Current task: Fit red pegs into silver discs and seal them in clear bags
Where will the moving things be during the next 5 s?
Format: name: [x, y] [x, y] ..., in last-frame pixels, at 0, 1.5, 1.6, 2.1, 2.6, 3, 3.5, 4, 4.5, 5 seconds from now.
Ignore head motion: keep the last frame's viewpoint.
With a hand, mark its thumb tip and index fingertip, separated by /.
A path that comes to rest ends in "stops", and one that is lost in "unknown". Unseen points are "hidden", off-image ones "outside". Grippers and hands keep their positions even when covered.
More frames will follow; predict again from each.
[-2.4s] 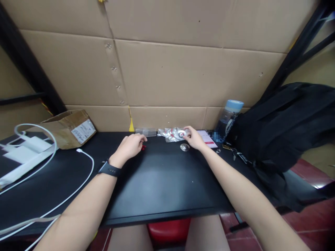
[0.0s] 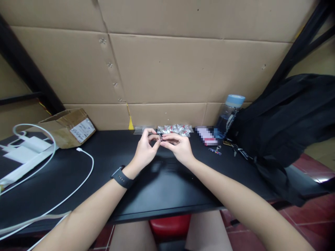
silver disc: [160, 139] [171, 154] [171, 154] [171, 154] [171, 154] [171, 154] [171, 154] [170, 153] [167, 144] [170, 141]
silver disc: hidden hidden [185, 145] [180, 135] [164, 141] [161, 140] [164, 139] [162, 147] [164, 144] [168, 141]
red peg: hidden [171, 153] [171, 153] [171, 153] [171, 153] [171, 153] [171, 153] [171, 149] [171, 146] [170, 143]
red peg: hidden [144, 149] [145, 149] [158, 140] [162, 141] hidden hidden hidden [160, 144] hidden
left hand: [161, 140]/[155, 135] [140, 148]/[148, 149] [143, 148]/[147, 150] [160, 143]/[157, 138] [166, 143]/[163, 143] [164, 141]/[156, 135] [165, 141]/[164, 134] [162, 146]/[163, 147] [163, 144]/[163, 144] [161, 144]/[161, 140]
right hand: [161, 143]/[163, 140] [180, 146]/[176, 140] [184, 149]/[181, 143] [176, 144]/[174, 131] [163, 150]/[166, 135] [164, 144]/[162, 140] [166, 139]/[166, 142] [167, 152]/[168, 147] [165, 141]/[168, 142] [168, 140]/[169, 135]

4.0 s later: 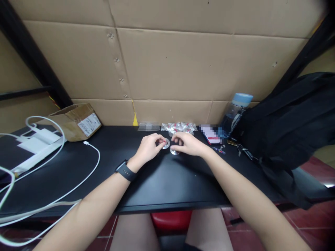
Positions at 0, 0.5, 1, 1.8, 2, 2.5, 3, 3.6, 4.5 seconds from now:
silver disc: [174, 150] [171, 141] [174, 138] [175, 146] [180, 148] [177, 141] [177, 145] [177, 149] [168, 140]
silver disc: [165, 144] [168, 141] [172, 138] [174, 140] [175, 141] [176, 142] [175, 146] [176, 150] hidden
clear plastic bag: [153, 127] [153, 127] [153, 127] [155, 129] [162, 137] [164, 139] [165, 140] [167, 142] [168, 144]
left hand: [166, 143]/[166, 144] [166, 140]/[166, 141] [165, 140]/[164, 137] [158, 140]/[160, 140] [164, 146]/[167, 147] [169, 156]/[173, 151] [168, 159]/[173, 151] [164, 159]/[173, 153] [166, 158]/[168, 145]
right hand: [171, 149]/[171, 144] [169, 138]/[172, 139] [172, 137]/[173, 132] [174, 151]/[170, 149] [182, 153]/[176, 148] [172, 147]/[173, 140] [177, 151]/[175, 144] [177, 153]/[174, 149] [173, 153]/[169, 142]

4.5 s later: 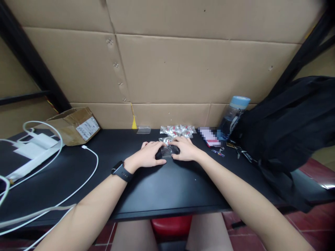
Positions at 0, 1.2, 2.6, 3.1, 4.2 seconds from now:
silver disc: [167, 142] [157, 134] hidden hidden hidden
clear plastic bag: [167, 147] [161, 134] hidden hidden [162, 136]
silver disc: hidden [189, 145] [167, 138] [169, 136] [167, 152]
red peg: hidden hidden [164, 138] hidden [167, 152]
left hand: [165, 161]/[167, 148] [161, 137]/[158, 131] [167, 137]/[169, 138] [168, 137]/[167, 138] [147, 144]/[147, 145]
right hand: [172, 156]/[168, 145] [188, 151]/[185, 142] [169, 145]/[169, 137] [170, 139]/[169, 142] [189, 153]/[185, 146]

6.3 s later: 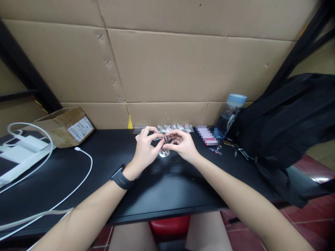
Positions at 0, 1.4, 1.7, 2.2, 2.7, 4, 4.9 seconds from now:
silver disc: [164, 153] [164, 152] [165, 144] [165, 141] [171, 141] [180, 154] [173, 150]
silver disc: [165, 139] [173, 155] [169, 145] [166, 141] [172, 141] [181, 154] [173, 150]
red peg: [163, 139] [176, 153] [175, 150] [174, 146] [173, 142] [182, 151] hidden
clear plastic bag: [138, 130] [138, 130] [138, 130] [138, 130] [141, 130] [172, 149] [171, 152]
left hand: [164, 139]/[165, 138] [163, 151]/[166, 152] [164, 144]/[164, 147] [165, 143]/[165, 146] [141, 136]/[141, 133] [173, 173]/[178, 164] [171, 176]/[178, 166]
right hand: [163, 148]/[167, 137] [176, 160]/[170, 156] [170, 147]/[172, 147] [167, 142]/[163, 137] [168, 149]/[166, 137] [183, 163]/[186, 156] [178, 156]/[176, 152]

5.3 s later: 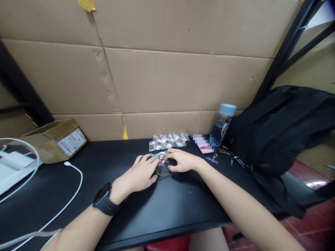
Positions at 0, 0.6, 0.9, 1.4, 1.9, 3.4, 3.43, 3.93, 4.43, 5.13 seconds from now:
silver disc: hidden hidden hidden hidden hidden hidden hidden [149, 140] [129, 143] [94, 149]
clear plastic bag: [155, 146] [155, 146] [155, 146] [155, 146] [155, 146] [151, 151] [151, 151] [148, 143] [149, 148] [151, 154]
silver disc: [162, 158] [161, 158] [164, 157] [170, 158] hidden [155, 180] stops
clear plastic bag: [163, 165] [161, 158] [163, 157] [169, 158] [174, 146] [172, 147] [172, 146] [173, 146] [178, 142] [163, 154]
left hand: [156, 175]/[162, 165] [156, 157]/[152, 162] [159, 157]/[159, 151] [158, 159]/[158, 151] [148, 158]/[143, 148] [153, 144]/[154, 146] [154, 144]/[154, 145] [147, 136]/[147, 135] unknown
right hand: [168, 167]/[164, 164] [167, 155]/[166, 154] [164, 162]/[159, 155] [172, 158]/[170, 151] [176, 150]/[181, 141] [181, 137]/[178, 135] [182, 136]/[179, 134] [182, 137]/[179, 133] [188, 134]/[185, 130] [168, 145]/[165, 146]

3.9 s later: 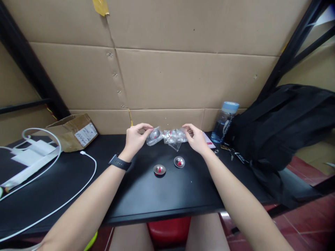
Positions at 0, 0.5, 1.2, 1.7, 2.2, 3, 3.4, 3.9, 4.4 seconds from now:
silver disc: [154, 135] [136, 137] [106, 141] stops
clear plastic bag: [154, 137] [155, 141] [156, 147] [155, 147] [144, 133] stops
clear plastic bag: [176, 140] [182, 137] [167, 147] [159, 146] [145, 133] stops
clear plastic bag: hidden hidden hidden hidden [170, 140] [178, 140] [171, 139] [147, 134] [148, 135]
silver disc with red peg: hidden hidden hidden hidden hidden [178, 142] [169, 171] stops
silver disc with red peg: hidden hidden hidden hidden hidden [177, 142] [167, 160] stops
clear plastic bag: hidden hidden hidden hidden hidden hidden hidden [182, 136] [170, 139]
right hand: [186, 132]/[183, 129] [191, 130]/[188, 126] [172, 140]/[169, 141] [162, 142]/[159, 143] [173, 146]/[168, 140] [180, 129]/[180, 132] [175, 128]/[175, 133] [183, 141]/[180, 138] [178, 129]/[177, 131]

